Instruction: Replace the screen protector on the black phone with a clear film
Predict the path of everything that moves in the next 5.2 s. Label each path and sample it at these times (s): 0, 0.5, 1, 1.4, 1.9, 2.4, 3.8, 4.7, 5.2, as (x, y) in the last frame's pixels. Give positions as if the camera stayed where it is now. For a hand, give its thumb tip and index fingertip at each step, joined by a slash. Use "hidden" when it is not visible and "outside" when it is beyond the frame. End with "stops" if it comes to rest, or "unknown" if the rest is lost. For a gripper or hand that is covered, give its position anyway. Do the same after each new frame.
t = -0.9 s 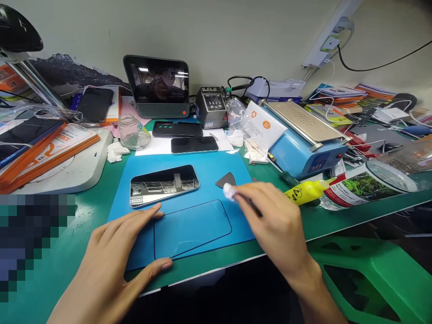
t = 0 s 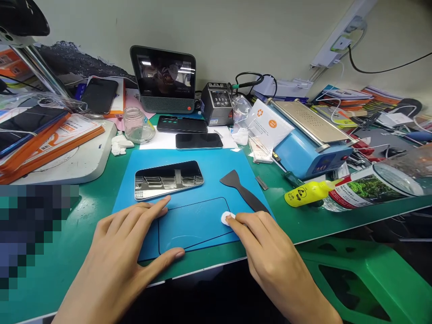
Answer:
white cleaning cloth: (227, 218) (225, 217) (220, 198) (217, 198) (223, 217) (230, 227) (224, 231) (211, 231) (209, 208)
left hand: (179, 248)/(169, 201) (180, 248)/(169, 201) (179, 246)/(167, 196) (180, 245)/(166, 193) (181, 246)/(166, 207) (180, 245)/(169, 208) (180, 245)/(171, 204) (180, 243)/(169, 197) (171, 245)/(167, 201)
right hand: (243, 230)/(226, 215) (232, 221)/(221, 213) (225, 197)/(220, 196) (231, 201)/(218, 198) (238, 223)/(223, 215) (240, 227)/(224, 221) (236, 232)/(219, 226) (226, 237)/(210, 228) (220, 214)/(207, 209)

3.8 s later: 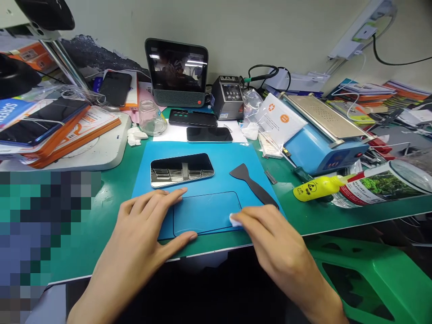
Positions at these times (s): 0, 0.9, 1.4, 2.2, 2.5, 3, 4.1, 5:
white cleaning cloth: (234, 220) (222, 219) (219, 198) (215, 220) (219, 233) (199, 195) (194, 196) (191, 203)
left hand: (193, 229)/(185, 193) (194, 227)/(184, 186) (185, 228)/(182, 189) (182, 227)/(181, 190) (182, 227)/(181, 189) (185, 226)/(181, 188) (183, 227)/(180, 185) (185, 226)/(180, 183)
right hand: (246, 220)/(231, 213) (237, 224)/(222, 215) (231, 203)/(219, 198) (231, 227)/(215, 218) (237, 240)/(218, 230) (210, 197)/(199, 196) (202, 198)/(192, 196) (200, 202)/(194, 200)

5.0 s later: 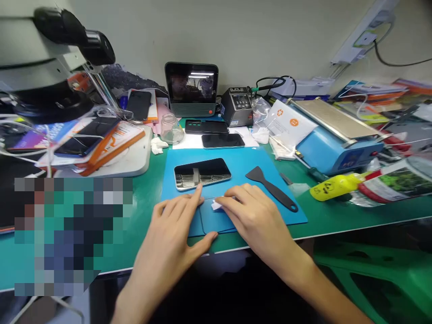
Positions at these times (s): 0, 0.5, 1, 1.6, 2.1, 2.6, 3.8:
white cleaning cloth: (217, 205) (217, 199) (229, 228) (215, 203) (223, 227) (208, 200) (207, 204)
right hand: (226, 204)/(219, 203) (227, 196)/(218, 198) (245, 229)/(226, 224) (227, 204)/(215, 202) (236, 231)/(222, 223) (218, 198)/(209, 200) (218, 203)/(208, 201)

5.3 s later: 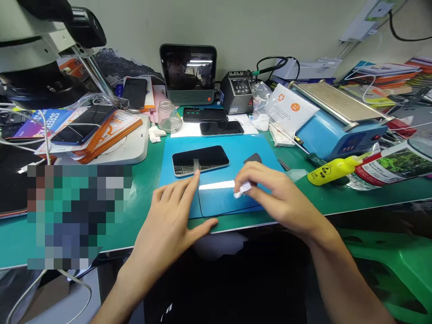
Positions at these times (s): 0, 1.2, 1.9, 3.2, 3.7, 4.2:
black-edged clear screen protector: (229, 197) (243, 197) (206, 217) (291, 265) (336, 288) (321, 282)
white cleaning cloth: (243, 189) (279, 181) (275, 167) stops
left hand: (211, 213)/(202, 174) (209, 214)/(218, 188) (177, 184)/(194, 180) unknown
right hand: (241, 185)/(235, 197) (304, 172)/(294, 167) (303, 175)/(294, 159) (324, 260)/(282, 207) (361, 323)/(295, 197) (345, 298)/(299, 191)

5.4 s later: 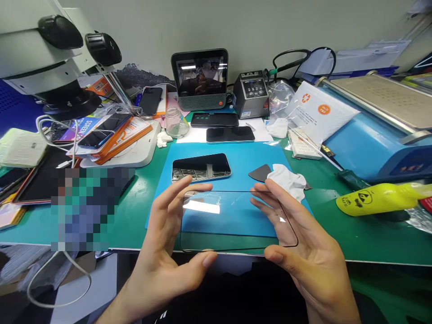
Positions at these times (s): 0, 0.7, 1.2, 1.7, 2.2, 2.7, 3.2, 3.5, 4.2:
black-edged clear screen protector: (236, 221) (232, 219) (224, 217) (220, 215) (217, 216) (222, 219) (226, 224) (229, 230) (222, 222)
left hand: (215, 247)/(187, 179) (205, 252)/(184, 181) (200, 236)/(196, 194) (201, 235)/(194, 198) (200, 235)/(194, 198) (199, 239)/(191, 201) (200, 246)/(194, 206) (194, 250)/(193, 212) (186, 227)/(194, 203)
right hand: (263, 239)/(272, 183) (254, 237)/(269, 182) (246, 235)/(254, 189) (214, 291)/(213, 213) (216, 266)/(217, 209) (258, 245)/(255, 195) (261, 264)/(262, 202) (259, 274)/(267, 211) (243, 239)/(242, 205)

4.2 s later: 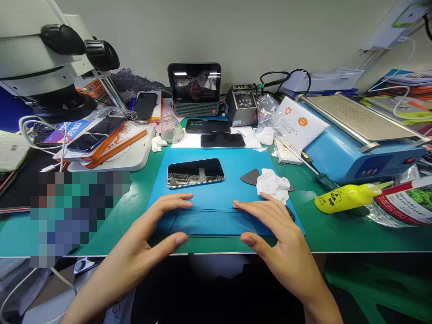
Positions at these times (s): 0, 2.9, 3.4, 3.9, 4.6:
black-edged clear screen protector: (217, 222) (211, 215) (209, 219) (209, 207) (207, 205)
yellow squeeze bottle: (345, 197) (305, 179) (326, 193) (299, 205) (250, 228)
left hand: (183, 229)/(190, 205) (188, 231)/(188, 195) (187, 228)/(187, 195) (185, 218)/(186, 186) (186, 219)/(187, 187)
right hand: (237, 236)/(235, 206) (315, 184)/(339, 175) (319, 194)/(333, 186) unknown

